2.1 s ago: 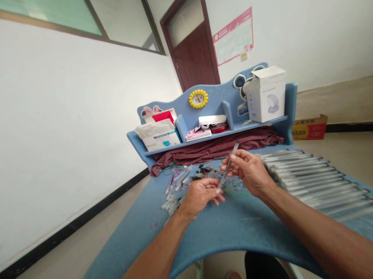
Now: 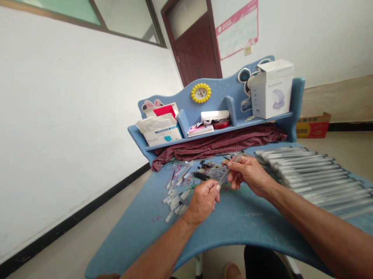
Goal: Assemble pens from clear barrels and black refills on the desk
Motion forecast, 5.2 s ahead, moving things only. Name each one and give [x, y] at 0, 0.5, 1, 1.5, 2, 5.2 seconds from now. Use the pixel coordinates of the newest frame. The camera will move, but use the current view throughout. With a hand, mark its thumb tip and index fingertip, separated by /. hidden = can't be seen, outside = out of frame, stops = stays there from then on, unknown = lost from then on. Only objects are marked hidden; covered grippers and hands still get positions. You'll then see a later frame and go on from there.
clear pen barrel: [228, 171] [229, 172] [225, 168] [222, 167] [217, 170] hidden
left hand: [219, 186]/[219, 197] [221, 189]/[219, 201] [219, 182]/[217, 193] [216, 181]/[214, 185] [211, 178]/[212, 185] [186, 217]/[187, 217]
right hand: [225, 164]/[229, 168] [225, 167]/[226, 169] [224, 161]/[225, 166] [224, 161]/[225, 169] [237, 168]/[232, 167] [237, 176]/[239, 180]

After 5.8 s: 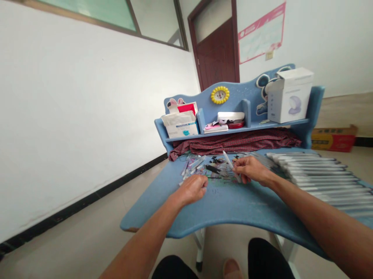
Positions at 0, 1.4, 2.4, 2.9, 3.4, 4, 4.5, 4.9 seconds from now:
clear pen barrel: [231, 166] [240, 153] [238, 158] [238, 156] [234, 158] [210, 147] [209, 150] [213, 152]
black pen refill: hidden hidden hidden hidden hidden [218, 177] [228, 167] [257, 150]
left hand: [204, 190]/[206, 191] [216, 156]/[215, 156] [218, 158]/[219, 158] [222, 158]/[217, 158] [221, 159]/[220, 162] [204, 152]/[204, 156] [201, 154]/[201, 157] [204, 156]/[203, 160]
right hand: [234, 171]/[237, 173] [242, 154]/[241, 152] [240, 158]/[239, 156] [241, 155]/[241, 155] [233, 162]/[231, 156] [229, 178]/[230, 179] [242, 172]/[245, 177] [271, 156]/[277, 159]

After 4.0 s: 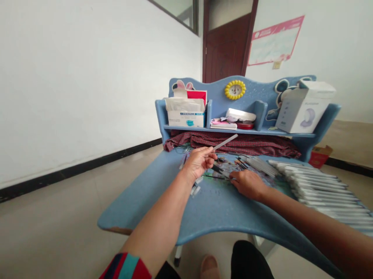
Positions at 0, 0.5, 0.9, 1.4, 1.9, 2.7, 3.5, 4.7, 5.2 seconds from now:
clear pen barrel: [223, 143] [222, 146] [226, 150] [230, 156] [232, 154] [217, 135] [229, 142] [242, 158] [243, 159]
black pen refill: [220, 177] [235, 169] [274, 156] [266, 159] [253, 152] hidden hidden hidden hidden
left hand: [214, 148]/[214, 152] [212, 150]/[211, 153] [215, 152]/[213, 157] [218, 155]/[215, 160] [219, 155]/[217, 159] [208, 143]/[208, 146] [216, 149]/[214, 153] [225, 158]/[222, 164] [226, 160]/[224, 164]
right hand: [234, 180]/[233, 181] [252, 176]/[252, 181] [291, 165]/[293, 168] [287, 163]/[292, 167] [266, 152]/[262, 154] [267, 171]/[265, 176] [261, 156]/[263, 156] [263, 161]/[263, 160] [263, 161]/[263, 161]

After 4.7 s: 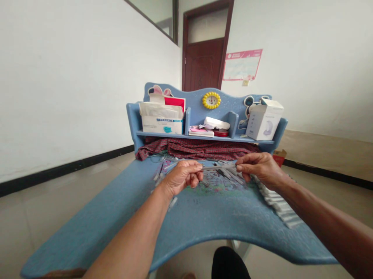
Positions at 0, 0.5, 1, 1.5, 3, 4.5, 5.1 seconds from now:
clear pen barrel: [219, 167] [219, 167] [220, 168] [220, 168] [221, 170] [217, 155] [222, 159]
left hand: [203, 168]/[201, 173] [204, 169]/[202, 173] [204, 169]/[202, 174] [205, 169]/[202, 174] [205, 170]/[203, 175] [204, 163]/[205, 166] [207, 166]/[207, 171]
right hand: [236, 168]/[237, 167] [237, 168]/[236, 168] [237, 169]/[237, 170] [237, 170]/[238, 172] [242, 171]/[239, 168] [222, 164]/[224, 162] [240, 154]/[242, 152]

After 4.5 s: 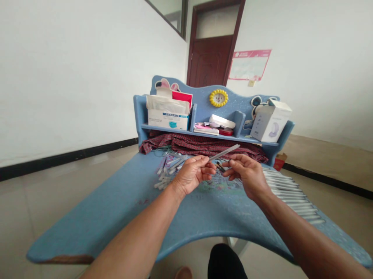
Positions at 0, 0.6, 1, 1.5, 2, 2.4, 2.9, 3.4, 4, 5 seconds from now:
clear pen barrel: [223, 153] [229, 157] [228, 158] [229, 161] [230, 167] [231, 172] [231, 174] [231, 175] [233, 177] [234, 178]
left hand: [209, 160]/[211, 163] [212, 162]/[213, 167] [212, 163]/[213, 167] [215, 163]/[213, 171] [216, 167]/[213, 174] [217, 169]/[213, 178] [217, 171]/[213, 178] [218, 172]/[214, 178] [220, 174]/[215, 179] [222, 174]/[218, 178]
right hand: [229, 161]/[231, 159] [248, 152]/[249, 150] [246, 154]/[248, 152] [248, 157]/[248, 159] [248, 167]/[247, 167] [248, 171]/[251, 184] [247, 175]/[249, 181] [246, 174]/[249, 187] [248, 182]/[251, 185] [250, 176]/[253, 190]

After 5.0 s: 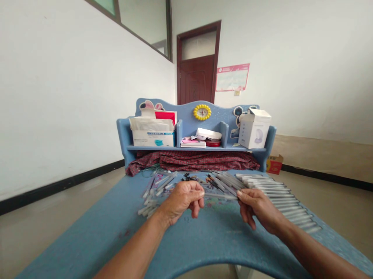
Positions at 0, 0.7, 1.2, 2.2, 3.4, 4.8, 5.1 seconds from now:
clear pen barrel: [220, 196] [223, 198] [224, 201] [225, 201] [226, 200] [228, 203] [228, 203]
left hand: [206, 193]/[204, 197] [209, 197]/[206, 199] [209, 198]/[207, 201] [210, 199]/[209, 203] [211, 198]/[208, 203] [214, 200]/[211, 203] [214, 201]/[211, 205]
right hand: [236, 192]/[242, 206] [239, 194]/[245, 213] [240, 194]/[243, 215] [239, 198]/[243, 217] [241, 200]/[246, 215] [243, 201]/[249, 216] [242, 199]/[246, 218]

